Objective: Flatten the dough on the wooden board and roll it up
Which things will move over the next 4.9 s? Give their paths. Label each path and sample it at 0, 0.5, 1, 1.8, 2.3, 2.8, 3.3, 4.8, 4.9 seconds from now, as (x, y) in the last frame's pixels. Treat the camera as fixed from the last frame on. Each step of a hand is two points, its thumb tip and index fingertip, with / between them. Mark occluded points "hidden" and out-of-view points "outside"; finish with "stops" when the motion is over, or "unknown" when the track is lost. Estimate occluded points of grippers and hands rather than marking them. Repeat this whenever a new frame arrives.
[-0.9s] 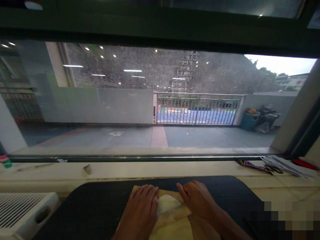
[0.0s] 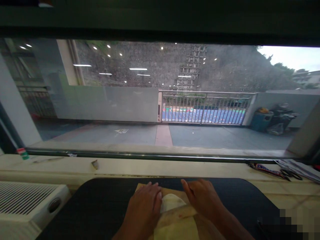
wooden rolling pin: (177, 215) (174, 211) (175, 209) (170, 203) (167, 199) (171, 200) (167, 196) (161, 198) (161, 196)
pale flat dough: (175, 220) (173, 217) (174, 219) (171, 213) (171, 211) (173, 210) (170, 208) (169, 204) (169, 204)
wooden cutting board: (170, 217) (169, 216) (170, 218) (167, 212) (166, 210) (169, 209) (166, 207) (164, 203) (163, 203)
left hand: (160, 194)/(163, 190) (158, 189)/(163, 189) (159, 193)/(161, 190) (157, 185)/(158, 194) (153, 181)/(154, 189) (156, 191)/(160, 188) (150, 187)/(155, 181) (147, 177)/(150, 180) (145, 175)/(148, 179)
right hand: (183, 181)/(189, 197) (179, 177)/(186, 191) (185, 184)/(181, 187) (180, 182)/(180, 184) (175, 171)/(178, 179) (179, 178)/(177, 183) (177, 177)/(177, 183) (172, 175)/(175, 184) (170, 172)/(173, 182)

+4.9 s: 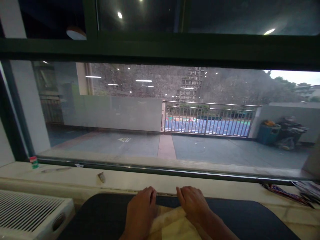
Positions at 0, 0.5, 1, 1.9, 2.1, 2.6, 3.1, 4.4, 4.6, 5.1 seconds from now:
wooden rolling pin: (170, 217) (181, 223) (176, 215) (177, 221) (179, 229) (174, 214) (177, 225) (169, 205) (171, 209) (184, 238)
pale flat dough: (179, 227) (182, 232) (180, 230) (178, 226) (179, 230) (179, 229) (179, 231) (179, 227) (179, 227) (186, 238)
wooden cutting board: (173, 226) (179, 231) (178, 230) (177, 226) (177, 230) (178, 229) (178, 230) (176, 226) (176, 227) (180, 237)
left hand: (154, 191)/(156, 196) (165, 206)/(169, 202) (159, 199)/(162, 198) (160, 205)/(165, 201) (163, 211)/(170, 208) (164, 196)/(162, 205) (164, 204)/(166, 205) (161, 189)/(158, 201) (162, 190)/(160, 200) (171, 204)/(173, 205)
right hand: (179, 189)/(182, 201) (186, 194)/(188, 205) (181, 187)/(185, 199) (182, 194)/(186, 205) (190, 209)/(192, 218) (183, 193)/(186, 204) (188, 202)/(191, 214) (173, 177)/(178, 190) (177, 186)/(184, 199) (200, 219)/(195, 208)

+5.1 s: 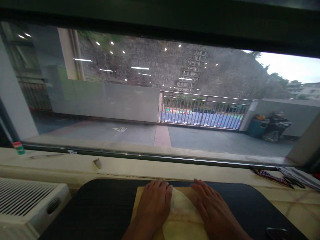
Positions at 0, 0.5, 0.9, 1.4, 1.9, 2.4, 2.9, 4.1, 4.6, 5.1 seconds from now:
wooden rolling pin: (181, 217) (176, 202) (176, 201) (179, 198) (174, 195) (172, 193) (164, 185) (187, 203) (186, 197) (185, 208)
pale flat dough: (182, 217) (178, 214) (177, 214) (180, 208) (178, 208) (179, 209) (178, 206) (184, 210) (182, 206) (184, 213)
wooden cutting board: (177, 216) (178, 213) (178, 214) (178, 208) (178, 208) (182, 209) (180, 205) (174, 205) (175, 202) (180, 208)
left hand: (169, 187)/(170, 188) (169, 175)/(163, 186) (166, 176)/(164, 180) (167, 178)/(165, 184) (165, 172)/(163, 183) (166, 170)/(163, 184) (164, 164)/(160, 181) (174, 185)/(173, 175) (171, 185)/(174, 180) (173, 182)/(175, 174)
right hand: (196, 200)/(191, 191) (187, 179)/(189, 184) (185, 171)/(189, 181) (190, 185)/(188, 188) (185, 176)/(187, 186) (182, 171)/(188, 183) (176, 160)/(181, 169) (199, 186)/(200, 198) (196, 176)/(198, 188) (202, 198)/(203, 206)

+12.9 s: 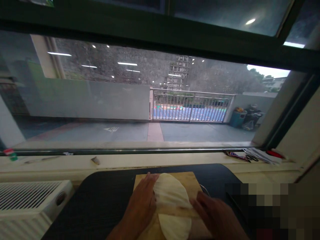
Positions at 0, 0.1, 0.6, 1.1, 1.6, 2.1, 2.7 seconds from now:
wooden rolling pin: (174, 211) (174, 192) (173, 197) (174, 206) (176, 199) (178, 204) (177, 208)
pale flat dough: (172, 208) (173, 204) (172, 201) (173, 200) (175, 196) stops
left hand: (150, 192)/(157, 177) (153, 185)/(158, 171) (155, 184)/(156, 173) (154, 202)/(159, 183) (160, 192)/(161, 175) (159, 195)/(162, 177) (159, 194)/(163, 177)
right hand: (192, 192)/(196, 202) (189, 176)/(193, 186) (189, 184)/(189, 192) (191, 201)/(191, 206) (191, 185)/(189, 189) (193, 188)/(191, 193) (196, 194)/(193, 200)

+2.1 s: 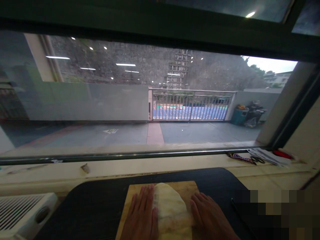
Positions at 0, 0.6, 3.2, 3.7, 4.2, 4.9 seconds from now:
wooden rolling pin: (174, 222) (174, 227) outside outside outside outside
left hand: (153, 209)/(155, 189) (153, 208)/(157, 188) (151, 230)/(161, 208) (149, 231)/(158, 207) (153, 232)/(159, 204) (153, 223)/(157, 198)
right hand: (192, 201)/(190, 207) (195, 208)/(192, 215) unknown

